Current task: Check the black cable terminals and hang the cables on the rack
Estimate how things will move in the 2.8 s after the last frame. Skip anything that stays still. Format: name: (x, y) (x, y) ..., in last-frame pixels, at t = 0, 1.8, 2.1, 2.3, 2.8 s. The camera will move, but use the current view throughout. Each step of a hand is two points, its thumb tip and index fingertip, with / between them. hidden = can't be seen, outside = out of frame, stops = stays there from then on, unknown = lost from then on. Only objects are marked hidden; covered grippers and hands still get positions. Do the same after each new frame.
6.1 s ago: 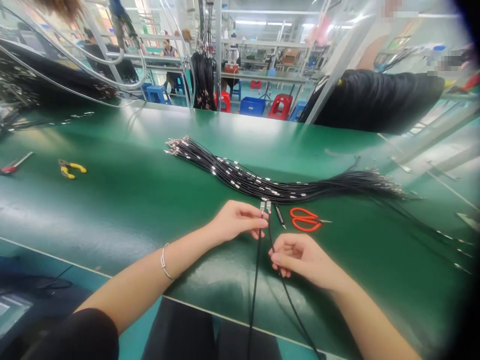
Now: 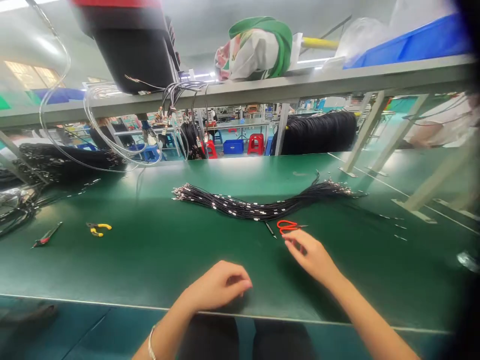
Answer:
black cable with metal terminals: hidden (275, 255) (245, 291) (248, 288) (251, 284)
left hand: (251, 283)/(250, 293) (236, 208)/(247, 213) (249, 221)/(253, 227) (254, 228)/(257, 229) (255, 233)/(256, 232)

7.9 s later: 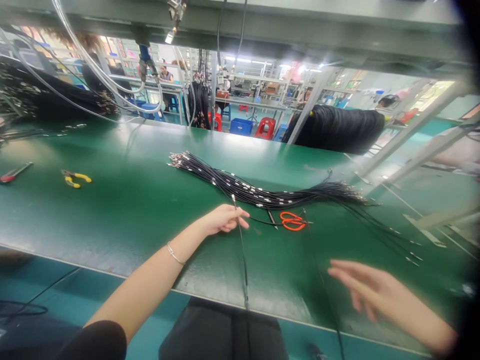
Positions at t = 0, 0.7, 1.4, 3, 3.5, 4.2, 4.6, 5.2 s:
black cable with metal terminals: (245, 285) (254, 279) (246, 280) hidden hidden hidden hidden hidden
black cable with metal terminals: (264, 223) (264, 223) (264, 223) (264, 223) (264, 223) (260, 219) (265, 212) (243, 287)
left hand: (245, 209)/(248, 216) (251, 212)/(252, 213) (256, 220)/(255, 226) unknown

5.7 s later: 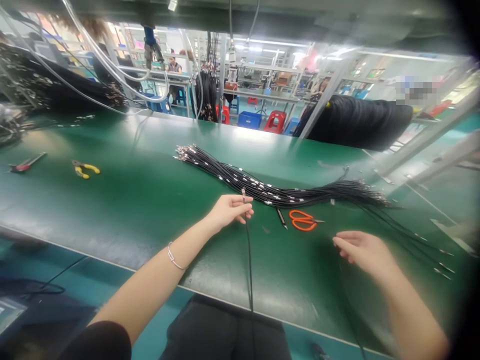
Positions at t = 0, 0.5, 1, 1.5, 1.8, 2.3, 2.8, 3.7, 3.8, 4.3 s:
black cable with metal terminals: (251, 280) (246, 277) (249, 278) (248, 281) (244, 286) (251, 291) stops
left hand: (255, 207)/(253, 201) (257, 208)/(252, 211) (264, 217)/(264, 215) (266, 222)/(267, 219) (272, 237)/(273, 236) (281, 264)/(283, 265) stops
right hand: (329, 239)/(331, 238) (269, 238)/(272, 243) (264, 262)/(269, 268) (262, 264)/(271, 274) (271, 245)/(268, 254) (279, 228)/(291, 248) (280, 228)/(290, 249) (273, 230)/(282, 251) stops

